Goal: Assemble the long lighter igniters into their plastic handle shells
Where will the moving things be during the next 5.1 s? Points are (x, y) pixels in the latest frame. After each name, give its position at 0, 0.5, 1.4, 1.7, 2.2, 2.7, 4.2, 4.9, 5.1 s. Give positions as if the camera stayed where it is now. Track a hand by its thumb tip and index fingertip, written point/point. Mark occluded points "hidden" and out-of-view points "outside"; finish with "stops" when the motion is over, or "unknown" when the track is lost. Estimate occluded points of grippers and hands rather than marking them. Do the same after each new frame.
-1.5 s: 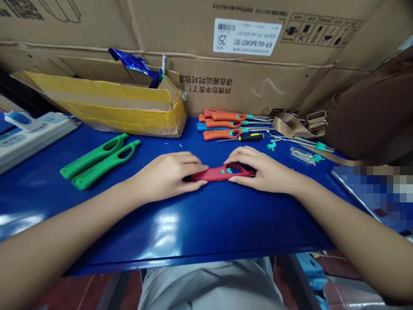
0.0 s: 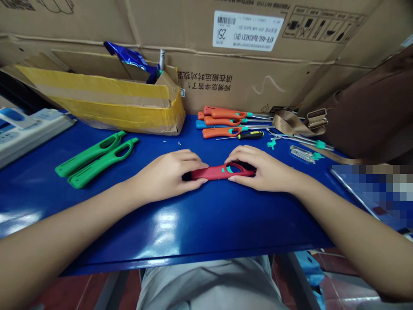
right hand: (232, 179)/(226, 168) (231, 180)/(226, 168) (233, 178)/(227, 167) (234, 179)/(226, 167) (254, 182)/(230, 162) (253, 172)/(247, 171) (250, 171)/(249, 170) (250, 169)/(252, 175) (250, 170)/(246, 177)

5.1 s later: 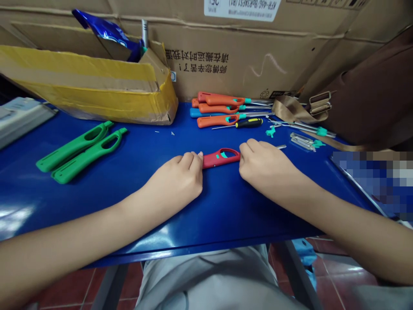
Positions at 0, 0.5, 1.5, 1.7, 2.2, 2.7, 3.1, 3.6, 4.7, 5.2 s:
red long lighter: (216, 158) (215, 156) (214, 154) (214, 154) (216, 158) (215, 161) (215, 165) stops
left hand: (191, 168)/(201, 160) (189, 166)/(197, 158) (202, 162)/(200, 155) (201, 162)/(200, 155) (204, 165)/(203, 160) (204, 167)/(205, 164) (207, 169)/(209, 164) (206, 168)/(209, 161) (214, 176)/(216, 162) (211, 174)/(215, 162)
right hand: (247, 160)/(243, 167) (240, 157)/(243, 156) (232, 159)/(234, 156) (232, 160)/(236, 158) (230, 166)/(233, 162) (231, 168)/(237, 164) (222, 170)/(221, 163) (224, 170)/(225, 162) (225, 175)/(227, 170) (225, 172)/(225, 169)

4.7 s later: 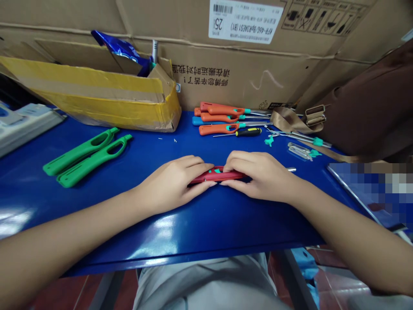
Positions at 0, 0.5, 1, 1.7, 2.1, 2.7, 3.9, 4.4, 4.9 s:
red long lighter: (216, 175) (216, 173) (216, 175) (216, 173) (213, 169) (213, 174) (220, 161) (223, 157) (220, 156)
left hand: (215, 184)/(217, 169) (213, 181)/(216, 169) (211, 182)/(211, 174) (211, 181)/(212, 173) (210, 179)/(209, 169) (214, 182)/(216, 172) (199, 176)/(209, 164) (200, 173)/(207, 159) (199, 170)/(205, 162)
right hand: (225, 182)/(227, 178) (225, 180)/(226, 177) (226, 180)/(223, 175) (227, 179)/(225, 173) (232, 173)/(236, 170) (229, 176)/(228, 175) (241, 165)/(241, 163) (241, 159)/(243, 159) (240, 159)/(239, 157)

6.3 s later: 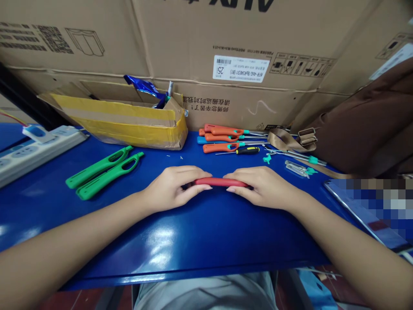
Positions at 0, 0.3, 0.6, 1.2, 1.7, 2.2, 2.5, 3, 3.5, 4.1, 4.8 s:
red long lighter: (219, 182) (219, 177) (216, 181) (215, 182) (215, 174) (218, 177) (215, 175) (215, 179) (213, 176) (211, 181) (219, 175)
left hand: (209, 189)/(214, 181) (205, 181)/(208, 175) (209, 193)/(214, 181) (209, 190)/(214, 183) (206, 183)/(208, 167) (206, 179)/(207, 170) (202, 179)/(203, 169) (204, 184)/(208, 175) (208, 185)/(213, 176) (206, 192)/(211, 185) (204, 181)/(207, 170)
right hand: (230, 190)/(224, 183) (240, 182)/(244, 185) (233, 187)/(238, 189) (235, 186)/(247, 190) (238, 179)/(249, 184) (245, 180)/(252, 177) (262, 180)/(259, 174) (243, 177)/(244, 178) (242, 174)/(237, 174) (241, 178)/(235, 177) (245, 176)/(245, 175)

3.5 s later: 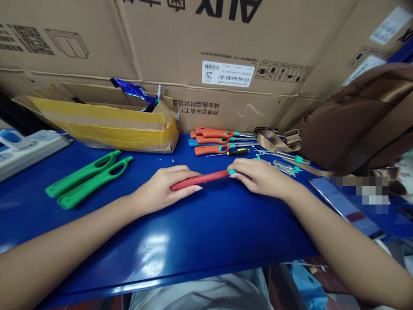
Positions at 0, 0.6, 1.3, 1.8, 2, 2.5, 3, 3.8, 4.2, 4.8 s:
red long lighter: (204, 178) (202, 183) (211, 177) (212, 179) (213, 180) (213, 181) (209, 186) (212, 187) (220, 189) (220, 189)
black and yellow screwdriver: (234, 152) (234, 152) (234, 152) (234, 152) (234, 152) (236, 150) (209, 158) (223, 144) (232, 149) (230, 157)
left hand: (199, 188)/(204, 178) (197, 194)/(202, 187) (196, 184)/(198, 173) (197, 186)/(199, 172) (199, 187)/(200, 175) (199, 188)/(201, 177) (200, 196)/(204, 181) (201, 198)/(207, 182) (208, 201)/(210, 183) (205, 186)/(206, 187)
right hand: (232, 175)/(228, 175) (232, 179)/(226, 179) (235, 177)/(235, 176) (240, 158)/(240, 150) (241, 157)/(240, 150) (247, 154)/(245, 149) (212, 159)/(211, 160) (227, 135)/(228, 140) (246, 127)/(241, 143) (242, 133)/(234, 151)

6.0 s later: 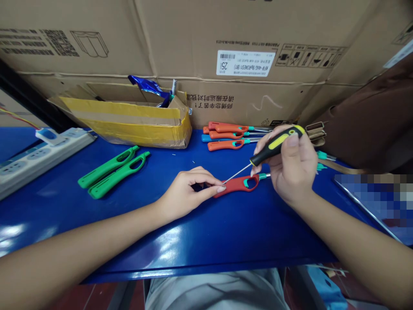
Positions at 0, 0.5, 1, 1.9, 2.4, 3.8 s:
red long lighter: (237, 184) (237, 184) (237, 184) (242, 191) stops
black and yellow screwdriver: (266, 153) (264, 156) (260, 161) (257, 167) stops
left hand: (223, 189)/(225, 189) (224, 189)/(224, 189) (228, 198)/(229, 195) (233, 215)/(236, 193) (230, 206)/(235, 193) (230, 215)/(235, 191)
right hand: (288, 134)/(270, 137) (282, 143)/(271, 141) (276, 147)/(264, 146) (258, 150)/(255, 152) (265, 150)/(260, 151) (262, 154)/(256, 153)

